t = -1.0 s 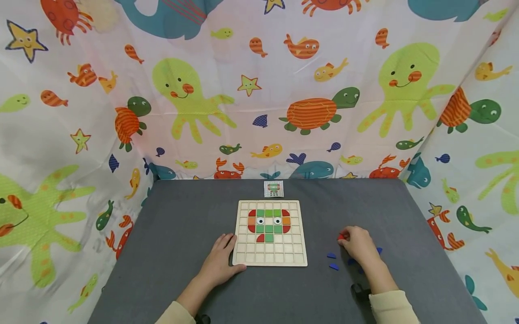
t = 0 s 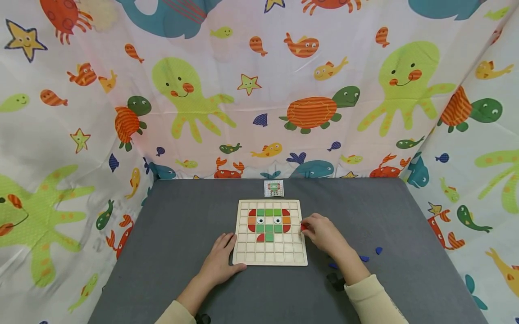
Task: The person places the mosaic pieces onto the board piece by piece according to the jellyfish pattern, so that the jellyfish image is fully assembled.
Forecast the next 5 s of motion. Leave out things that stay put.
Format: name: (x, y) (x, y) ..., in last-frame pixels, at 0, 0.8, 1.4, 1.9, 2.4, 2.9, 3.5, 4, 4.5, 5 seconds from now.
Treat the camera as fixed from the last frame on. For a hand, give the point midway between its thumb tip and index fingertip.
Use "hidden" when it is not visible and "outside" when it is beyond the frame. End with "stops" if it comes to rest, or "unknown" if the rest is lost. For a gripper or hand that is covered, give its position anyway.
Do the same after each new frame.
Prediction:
red quarter-circle mosaic piece: (304, 227) (279, 236) stops
blue semicircle mosaic piece: (332, 255) (332, 255) (332, 255) (332, 255) hidden hidden (331, 253) (328, 251) (304, 245) (280, 246)
right hand: (303, 228) (278, 237) (278, 237) (278, 237) (291, 232) (323, 241) (330, 250) (327, 248) (304, 239) (281, 242)

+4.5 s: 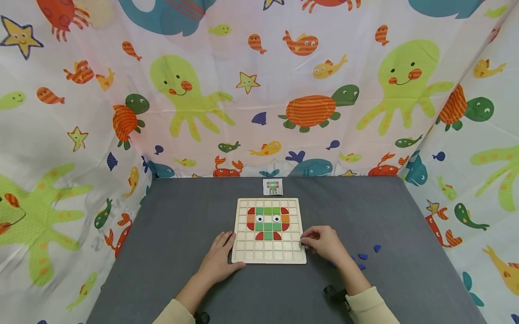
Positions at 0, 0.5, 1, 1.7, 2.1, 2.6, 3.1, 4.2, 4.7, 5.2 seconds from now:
blue semicircle mosaic piece: (302, 243) (279, 244) stops
blue semicircle mosaic piece: (333, 263) (333, 263) (333, 263) hidden hidden (331, 260) (330, 259) (328, 258) (299, 251) (280, 255)
right hand: (303, 238) (280, 240) (278, 243) (292, 239) (324, 252) (330, 257) (329, 258) (326, 258) (298, 251) (279, 255)

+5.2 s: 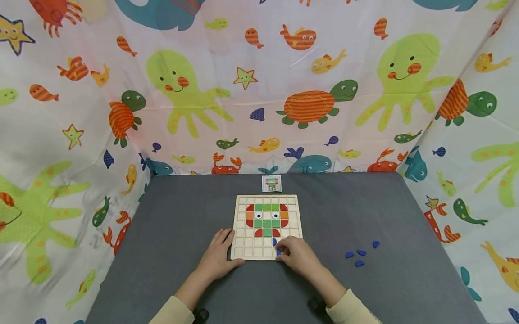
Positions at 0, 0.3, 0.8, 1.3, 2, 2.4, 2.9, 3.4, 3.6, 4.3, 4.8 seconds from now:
blue semicircle mosaic piece: (375, 244) (375, 244) (375, 244) (375, 244) (375, 244) (375, 244) (373, 244) (356, 237) (338, 234) (289, 234) (270, 241)
right hand: (278, 252) (276, 251) (277, 251) (289, 246) (350, 237) (370, 243) (374, 246) (354, 236) (338, 234) (290, 235) (273, 238)

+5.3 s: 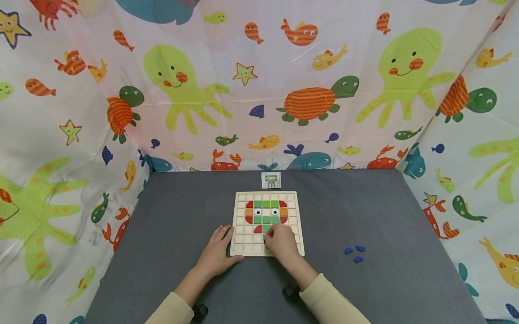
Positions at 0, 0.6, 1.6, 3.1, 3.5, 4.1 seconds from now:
blue semicircle mosaic piece: (360, 248) (360, 248) (360, 248) (362, 245) (362, 244) (331, 233)
right hand: (268, 236) (266, 236) (293, 229) (358, 244) (358, 243) (328, 233)

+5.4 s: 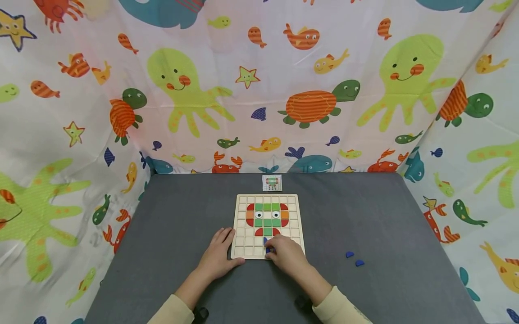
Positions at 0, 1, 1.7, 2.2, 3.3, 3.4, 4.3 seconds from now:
right hand: (267, 250) (264, 250) (266, 245) (288, 235) (348, 247) (348, 249) (340, 246)

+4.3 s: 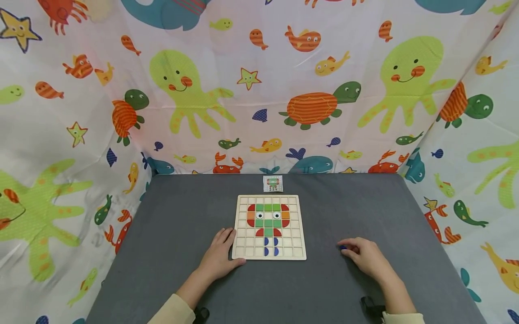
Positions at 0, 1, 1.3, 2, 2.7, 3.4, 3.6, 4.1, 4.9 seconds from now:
blue semicircle mosaic piece: (344, 248) (313, 241) (298, 237) (284, 264) (281, 266) (265, 243) (260, 241) stops
right hand: (340, 246) (312, 241) (298, 238) (285, 267) (283, 268) (267, 240) (262, 237) (260, 240) (259, 236)

